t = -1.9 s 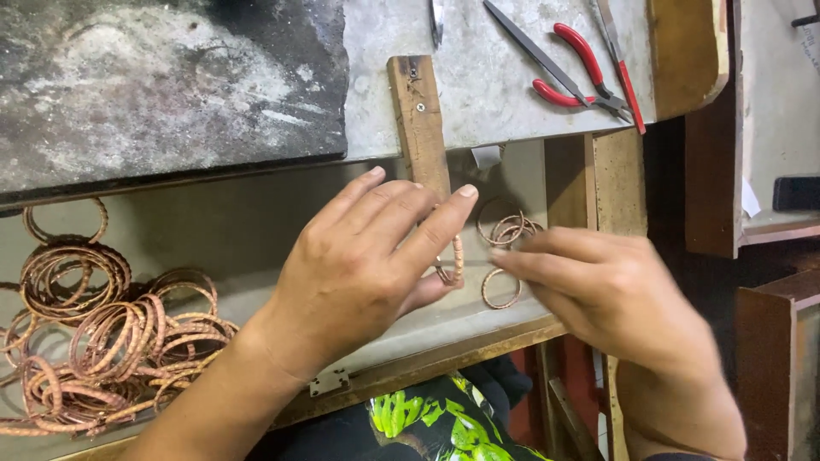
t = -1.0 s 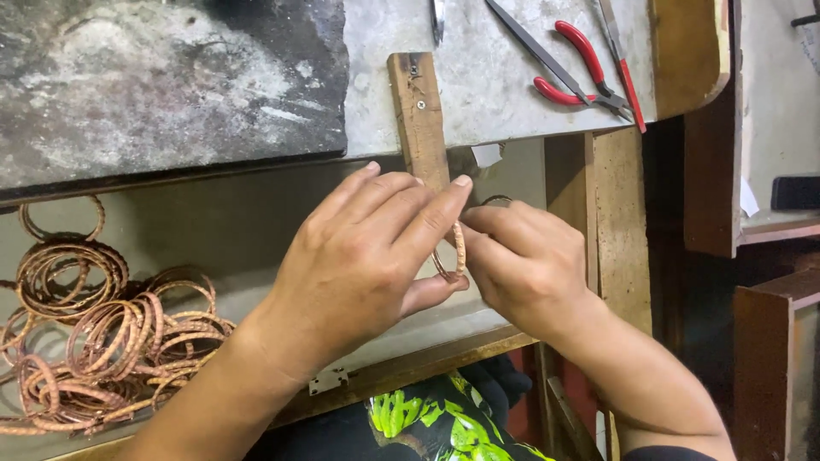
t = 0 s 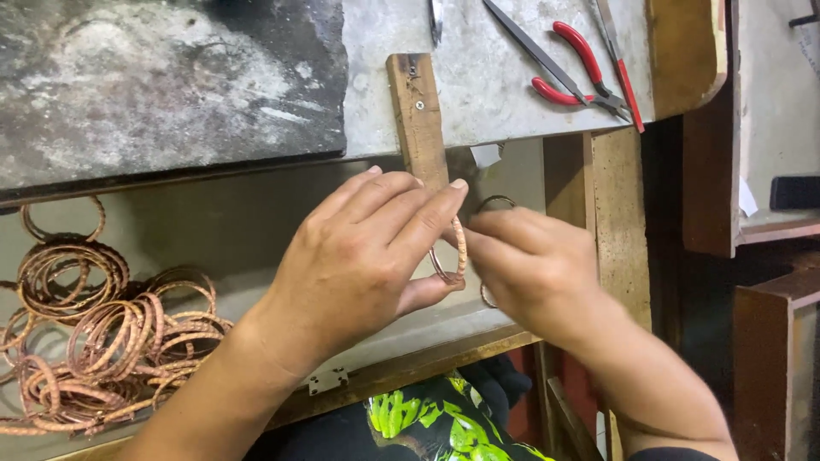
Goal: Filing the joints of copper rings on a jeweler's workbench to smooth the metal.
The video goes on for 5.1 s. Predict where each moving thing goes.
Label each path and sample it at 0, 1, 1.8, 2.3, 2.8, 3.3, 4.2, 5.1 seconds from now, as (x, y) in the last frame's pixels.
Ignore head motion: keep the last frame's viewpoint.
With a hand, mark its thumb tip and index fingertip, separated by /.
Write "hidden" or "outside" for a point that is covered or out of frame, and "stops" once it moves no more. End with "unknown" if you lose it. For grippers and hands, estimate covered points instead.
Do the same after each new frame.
thin metal needle file: (457, 258) (453, 259) (571, 297) (673, 248) (673, 271) (669, 266) (578, 284) (567, 297)
twisted copper ring: (450, 251) (450, 253) (514, 307) (550, 316) (564, 343) (553, 351) (507, 329) (531, 331)
left hand: (449, 285)/(458, 189) (449, 294)/(459, 196) (516, 319)/(543, 264) (515, 359)/(541, 320) (562, 392)/(564, 371) (548, 390)/(551, 369) (523, 392)/(503, 323) (538, 346)/(529, 338)
right hand: (468, 238)/(455, 233) (500, 267)/(479, 255) (530, 352)/(512, 303) (566, 299)/(556, 282) (576, 319)/(555, 303) (573, 319)/(550, 308) (529, 330)/(507, 323) (527, 343)/(527, 315)

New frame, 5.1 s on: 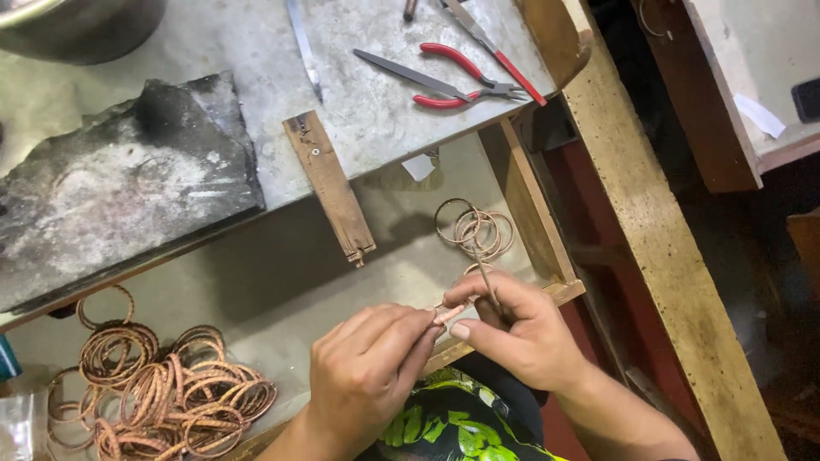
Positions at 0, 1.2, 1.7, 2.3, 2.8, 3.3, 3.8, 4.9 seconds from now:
thin metal needle file: (486, 277) (467, 264) (461, 267) (447, 277) (365, 369) (399, 327) (396, 284) (455, 255)
twisted copper ring: (446, 315) (403, 379) (396, 375) (390, 331) (389, 356) (388, 340) (386, 344) (420, 322)
left hand: (438, 326)/(431, 320) (399, 354)/(398, 345) (396, 352)/(392, 341) (376, 352)/(371, 331) (377, 369)/(385, 346) (379, 367)/(378, 339) (363, 358)/(374, 341) (412, 358)/(414, 339)
right hand: (457, 327)/(453, 301) (430, 351)/(448, 338) (418, 353)/(439, 340) (414, 340)/(408, 330) (414, 346)/(409, 353) (416, 337)/(400, 347) (402, 338)/(402, 346) (439, 307)/(430, 309)

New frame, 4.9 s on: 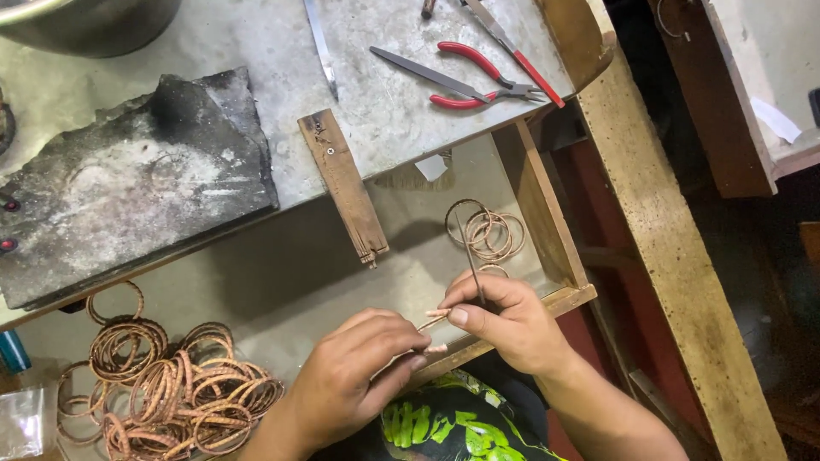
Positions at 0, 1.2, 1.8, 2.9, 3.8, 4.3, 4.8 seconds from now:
thin metal needle file: (469, 259) (587, 199) (598, 203) (620, 211) (556, 238) (540, 302) (504, 279)
twisted copper ring: (433, 325) (546, 230) (551, 231) (559, 232) (478, 313) (460, 311) (444, 312)
small bunch of copper rings: (487, 233) (487, 233) (492, 230) (475, 239) (427, 365) (422, 396) (415, 396)
left hand: (426, 363)/(428, 343) (471, 293)/(473, 287) (504, 266)/(516, 253) (468, 221)/(474, 199) (454, 327)/(454, 283) (461, 354)/(456, 326) (441, 356)/(440, 330)
right hand: (451, 311)/(441, 312) (547, 232)/(537, 230) (551, 234)/(540, 231) (565, 235)/(552, 233) (525, 313)/(508, 316) (467, 335)/(482, 323) (453, 333)/(472, 329)

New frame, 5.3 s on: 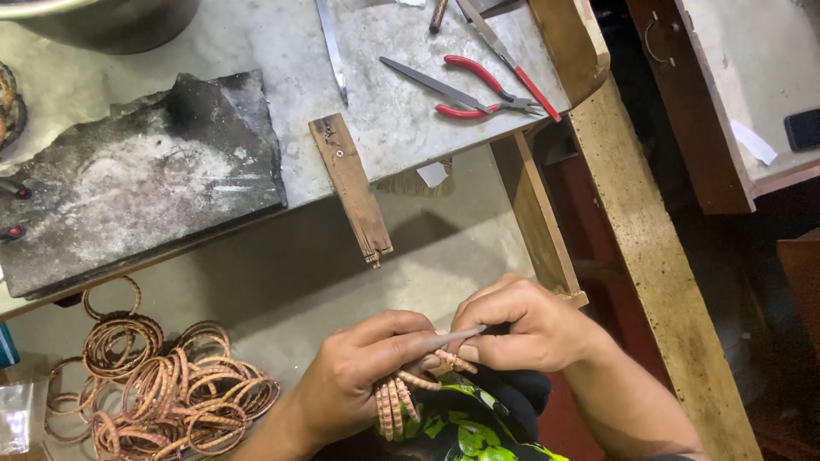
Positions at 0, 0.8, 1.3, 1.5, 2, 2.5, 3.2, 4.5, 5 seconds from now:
thin metal needle file: (442, 339) (438, 295) (447, 242) (456, 250) (434, 267) (456, 284) (432, 333) (418, 298) (391, 296)
twisted copper ring: (451, 359) (425, 344) (423, 330) (422, 316) (406, 297) (436, 259) (423, 280) (411, 272) (400, 281)
small bunch of copper rings: (398, 402) (379, 393) (376, 397) (363, 378) (350, 380) (355, 408) (368, 413) (363, 397) (376, 395)
twisted copper ring: hidden hidden hidden hidden (389, 325) (411, 338) (407, 336) (407, 336) (404, 367)
left hand: (429, 371)/(450, 338) (409, 357)/(418, 336) (412, 357)/(411, 335) (383, 334)/(384, 301) (375, 335)/(361, 292) (403, 371)/(408, 341) (415, 371)/(413, 339) (384, 347)/(394, 320) (387, 348)/(391, 326)
right hand: (456, 349)/(450, 354) (438, 346)/(435, 344) (440, 322)/(423, 296) (445, 336)/(440, 305) (422, 338)/(422, 341) (432, 326)/(418, 287) (418, 352)/(413, 333) (422, 323)/(414, 318) (406, 330)/(400, 330)

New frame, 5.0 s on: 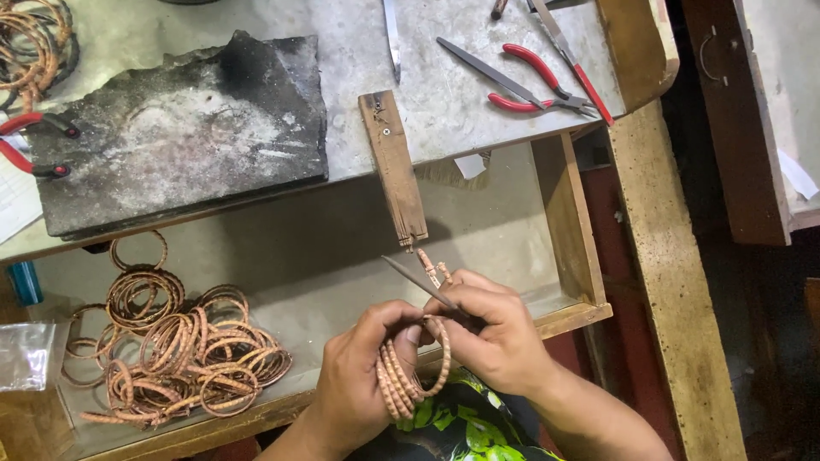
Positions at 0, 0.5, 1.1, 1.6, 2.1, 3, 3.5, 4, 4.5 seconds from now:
thin metal needle file: (420, 283) (454, 264) (446, 274) (407, 295) (422, 278) (453, 246) (448, 281) (440, 327) (438, 307)
twisted copper ring: (432, 269) (430, 273) (429, 286) (436, 295) hidden hidden hidden hidden hidden
small bunch of copper rings: (397, 380) (405, 389) (388, 386) (364, 360) (335, 378) (336, 386) (354, 400) (363, 420) (362, 402)
twisted copper ring: (428, 356) (439, 360) (429, 322) hidden hidden hidden hidden hidden hidden
twisted copper ring: hidden hidden hidden hidden hidden (397, 317) (419, 342) (411, 394) (409, 324)
left hand: (414, 335)/(419, 313) (418, 345)/(428, 324) (399, 349)/(412, 318) (380, 318)/(376, 295) (351, 337)/(353, 317) (365, 331)/(380, 297) (400, 352)/(403, 327) (409, 377)/(417, 346) (405, 349)/(395, 328)
right hand: (432, 319)/(425, 318) (440, 321)/(427, 324) (441, 328)/(434, 327) (449, 316)/(435, 272) (371, 111)/(373, 82) (437, 319)/(428, 321) (438, 344)/(421, 341) (430, 362)/(430, 362) (426, 344)/(431, 331)

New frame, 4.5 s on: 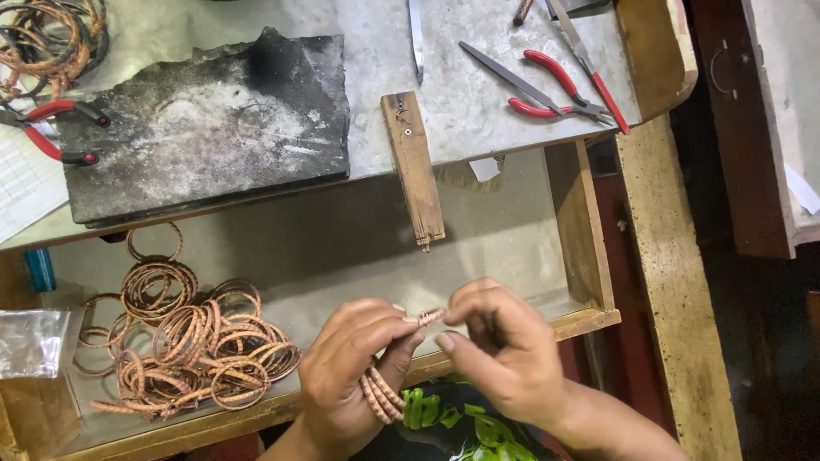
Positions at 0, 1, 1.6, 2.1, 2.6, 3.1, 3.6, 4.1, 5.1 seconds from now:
thin metal needle file: (455, 303) (452, 268) (389, 286) (351, 295) (307, 306) (449, 215) (390, 323) (378, 325) (403, 354)
small bunch of copper rings: (381, 393) (376, 380) (335, 394) (294, 379) (312, 359) (308, 397) (345, 410) (363, 398) (341, 421)
twisted copper ring: (427, 319) (410, 297) (385, 325) hidden hidden hidden hidden hidden hidden
twisted copper ring: hidden hidden hidden hidden hidden (386, 303) (374, 314) (381, 313) (423, 363)
left hand: (423, 343)/(414, 322) (406, 333)/(404, 312) (361, 341)/(369, 327) (301, 321)/(317, 302) (316, 299)/(325, 282) (349, 338)/(360, 299) (391, 345)/(393, 329) (398, 342)/(394, 320) (397, 362)/(411, 351)
right hand: (442, 339)/(447, 327) (430, 315)/(424, 274) (400, 323)/(398, 310) (322, 84)/(343, 104) (334, 381)/(334, 343) (430, 295)/(423, 293) (402, 331)/(395, 306) (412, 310)/(400, 299) (423, 329)/(405, 313)

